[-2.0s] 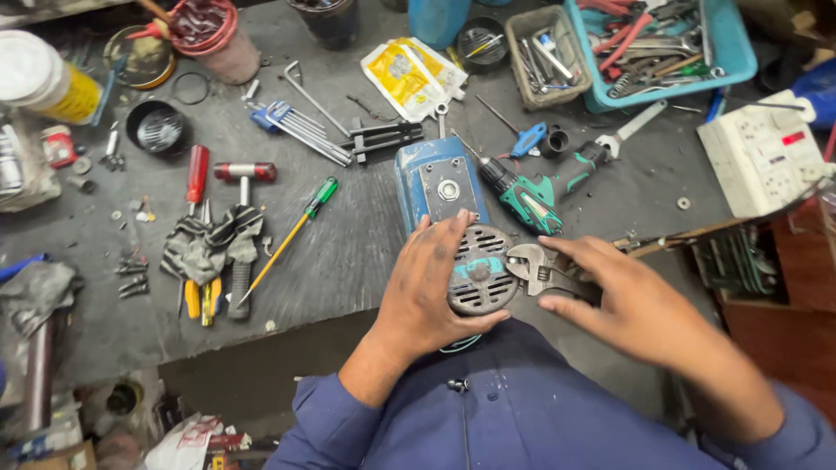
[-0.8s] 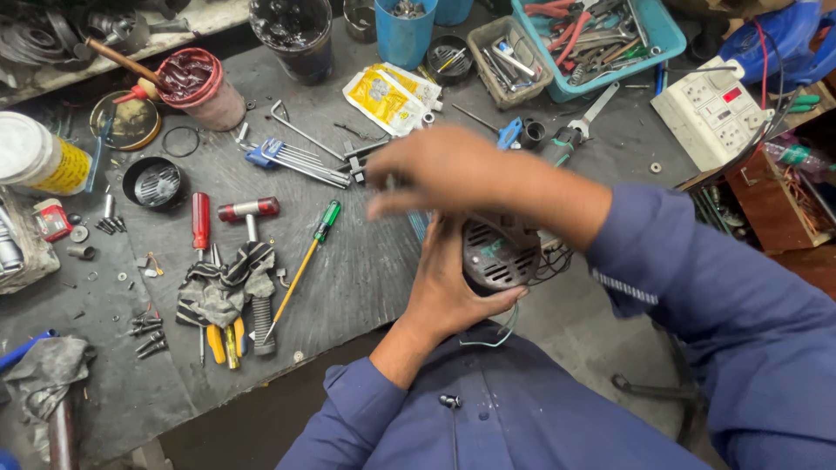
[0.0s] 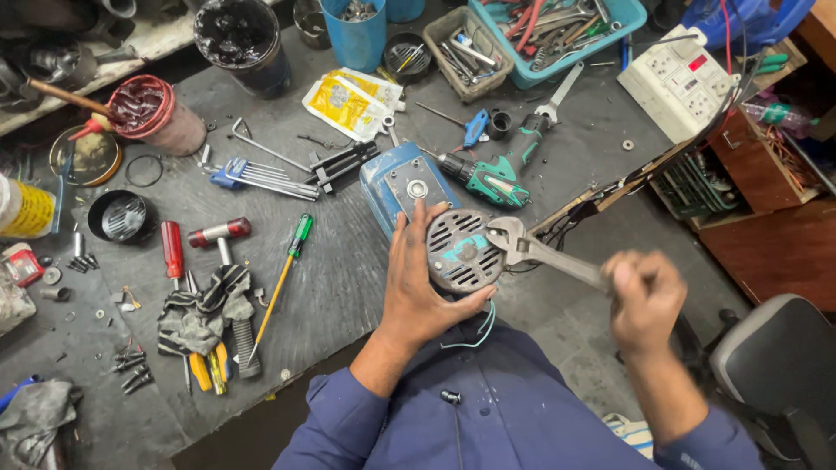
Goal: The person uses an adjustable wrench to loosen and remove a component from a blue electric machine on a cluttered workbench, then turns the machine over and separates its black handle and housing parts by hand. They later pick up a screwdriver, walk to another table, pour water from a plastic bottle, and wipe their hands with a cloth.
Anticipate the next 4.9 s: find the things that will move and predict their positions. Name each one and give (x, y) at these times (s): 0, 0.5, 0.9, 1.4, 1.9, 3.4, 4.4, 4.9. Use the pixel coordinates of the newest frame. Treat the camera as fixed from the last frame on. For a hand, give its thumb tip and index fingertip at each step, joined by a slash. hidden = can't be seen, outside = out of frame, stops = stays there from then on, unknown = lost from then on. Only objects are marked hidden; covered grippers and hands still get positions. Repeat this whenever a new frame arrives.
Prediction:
adjustable wrench: (562, 261) (491, 283) (474, 246) (454, 201) (441, 198) (506, 170) (425, 344) (432, 348)
blue electric machine: (425, 211) (432, 200) (441, 229) (433, 223) (437, 225) (444, 204) (427, 213) (424, 208)
left hand: (490, 292)/(415, 198) (503, 278)/(417, 188) (497, 282)/(443, 202) (495, 287)/(453, 221) (493, 299)/(449, 227) (508, 280)/(462, 213) (439, 329)/(407, 327) (442, 325)/(411, 326)
right hand: (620, 268)/(631, 283) (433, 388)/(417, 371) (321, 268)/(330, 233) (395, 216)/(403, 176) (515, 221)/(423, 205) (510, 201)/(503, 154) (481, 312)/(412, 220) (455, 300)/(421, 257)

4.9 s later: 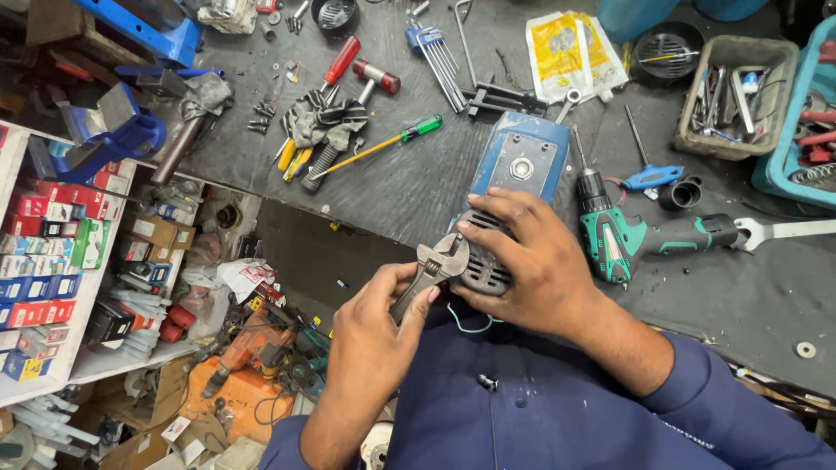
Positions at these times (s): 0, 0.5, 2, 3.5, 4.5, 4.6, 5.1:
adjustable wrench: (409, 298) (418, 309) (446, 302) (435, 309) (553, 245) (535, 293) (395, 255)
left hand: (433, 291)/(414, 268) (436, 306)/(428, 274) (483, 342)/(486, 316) (461, 349)/(445, 320) (578, 262)/(580, 230) (571, 302)/(570, 286) (363, 274)/(367, 243)
right hand: (463, 286)/(466, 226) (461, 286)/(465, 222) (468, 286)/(524, 199) (469, 287)/(527, 195) (492, 244)/(513, 197) (500, 249)/(526, 194) (470, 290)/(527, 198)

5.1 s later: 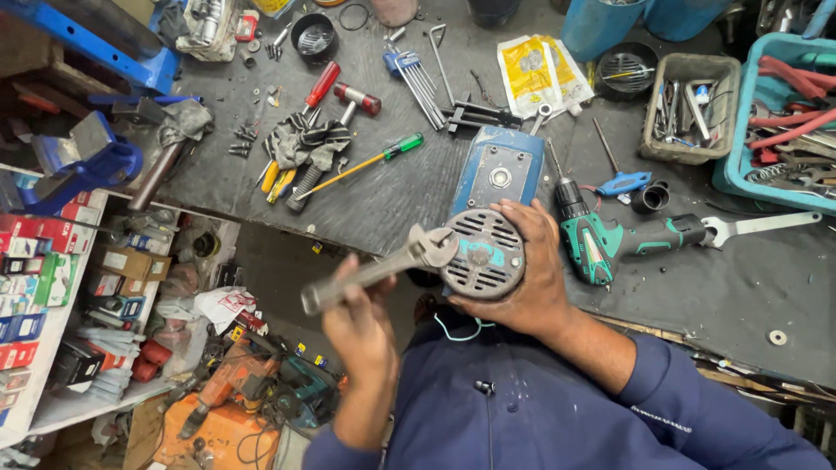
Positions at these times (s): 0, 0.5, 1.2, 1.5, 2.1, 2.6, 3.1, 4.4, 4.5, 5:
adjustable wrench: (381, 270) (512, 186) (429, 313) (421, 313) (415, 297) (385, 253) (439, 163) (565, 233) (572, 248) (453, 276)
left hand: (350, 290)/(353, 259) (593, 170)/(537, 145) (458, 409)/(452, 365) (452, 403)/(443, 365) (472, 393)/(453, 360) (311, 272)/(342, 244) (423, 106)/(468, 105) (563, 311)/(607, 255) (560, 350)/(594, 296) (493, 384)/(506, 378)
right hand: (456, 300)/(506, 208) (461, 291)/(510, 204) (460, 301)/(504, 210) (455, 297)/(483, 189) (453, 295)/(470, 189) (458, 295)/(494, 185) (460, 302)/(543, 186) (462, 301)/(511, 231) (499, 278)/(524, 221) (485, 275)/(512, 219)

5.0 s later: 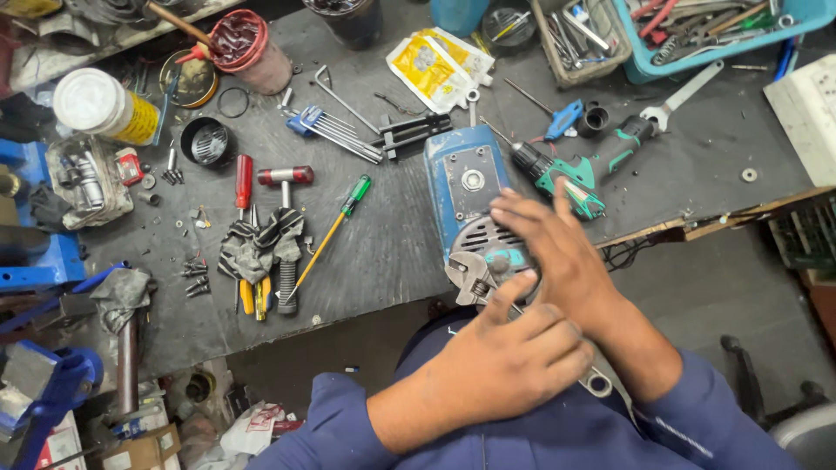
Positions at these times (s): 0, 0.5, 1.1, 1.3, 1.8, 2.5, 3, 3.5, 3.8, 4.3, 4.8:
adjustable wrench: (522, 317) (502, 337) (426, 328) (408, 311) (396, 262) (403, 277) (726, 169) (746, 150) stops
blue electric machine: (477, 206) (475, 207) (473, 208) (475, 204) (481, 205) (489, 208) (489, 208) (479, 209) (473, 204) (422, 222) (405, 234)
left hand: (571, 366)/(578, 354) (541, 400)/(527, 404) (429, 373)/(406, 334) (391, 339)/(391, 298) (355, 272)/(385, 248) (363, 254)/(396, 240) (482, 252)/(462, 210) (468, 281)/(429, 224) (531, 265)/(468, 192) (406, 274)/(360, 230) (367, 295)/(351, 253)
right hand: (498, 271)/(495, 211) (490, 289)/(482, 207) (474, 294)/(481, 212) (474, 297)/(480, 210) (478, 299)/(478, 212) (517, 373)/(519, 240) (690, 205)/(684, 201) (671, 174)/(711, 147) (532, 259)/(525, 214) (501, 250)/(500, 204) (423, 261)/(452, 198)

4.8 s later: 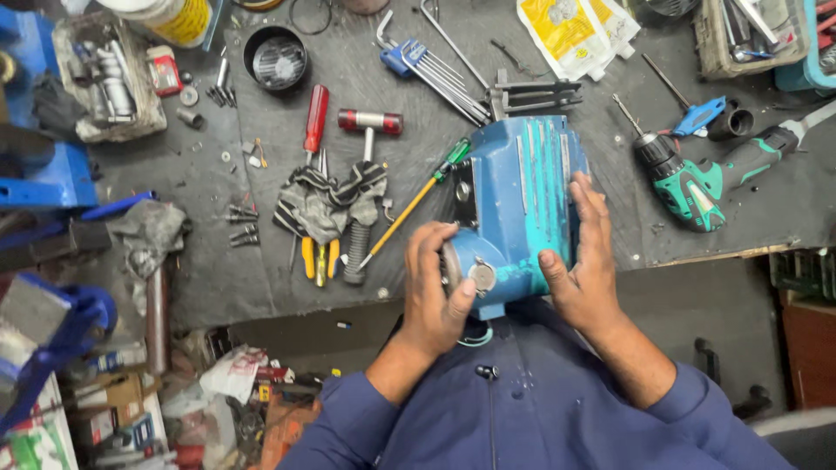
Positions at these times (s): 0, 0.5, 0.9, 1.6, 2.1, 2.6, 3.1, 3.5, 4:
blue electric machine: (512, 215) (507, 219) (515, 217) (510, 221) (499, 222) (501, 222) (539, 220) (552, 216) (548, 193)
green-handled screwdriver with yellow shaft: (418, 200) (418, 200) (418, 200) (418, 200) (418, 200) (418, 200) (418, 200) (418, 200) (385, 218)
left hand: (471, 281)/(446, 228) (453, 279)/(446, 243) (452, 283)/(450, 242) (445, 280)/(443, 234) (443, 277)/(435, 232) (432, 275)/(439, 238) (530, 321)/(511, 260) (456, 281)/(448, 247) (409, 248)/(382, 216)
right hand: (540, 252)/(577, 184) (482, 286)/(525, 211) (488, 324)/(524, 260) (489, 336)/(503, 300) (519, 316)/(525, 313) (533, 287)/(503, 293) (580, 250)/(554, 244) (601, 220)/(590, 211) (629, 206)/(639, 168)

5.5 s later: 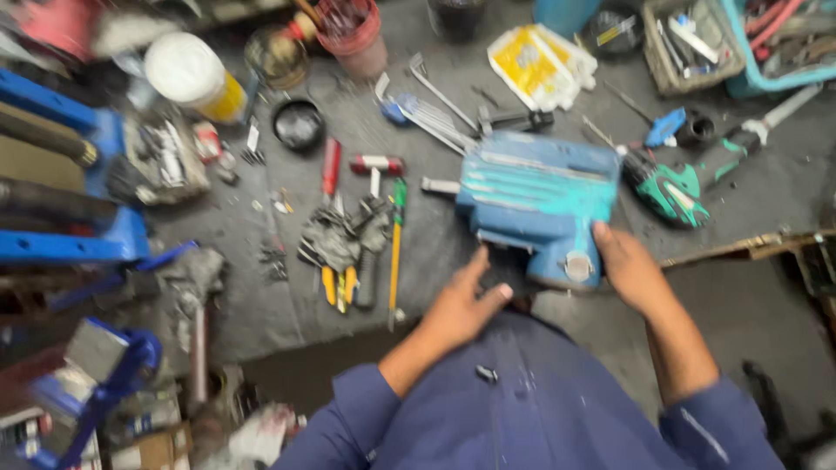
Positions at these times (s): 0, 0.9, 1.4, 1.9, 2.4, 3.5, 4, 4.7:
blue electric machine: (538, 206) (515, 215) (657, 269) hidden hidden hidden hidden hidden
left hand: (505, 292)/(479, 248) (465, 302)/(450, 216) outside outside outside outside outside outside
right hand: (593, 218)/(574, 235) (503, 282)/(503, 290) (771, 383)/(685, 347) outside outside outside outside outside

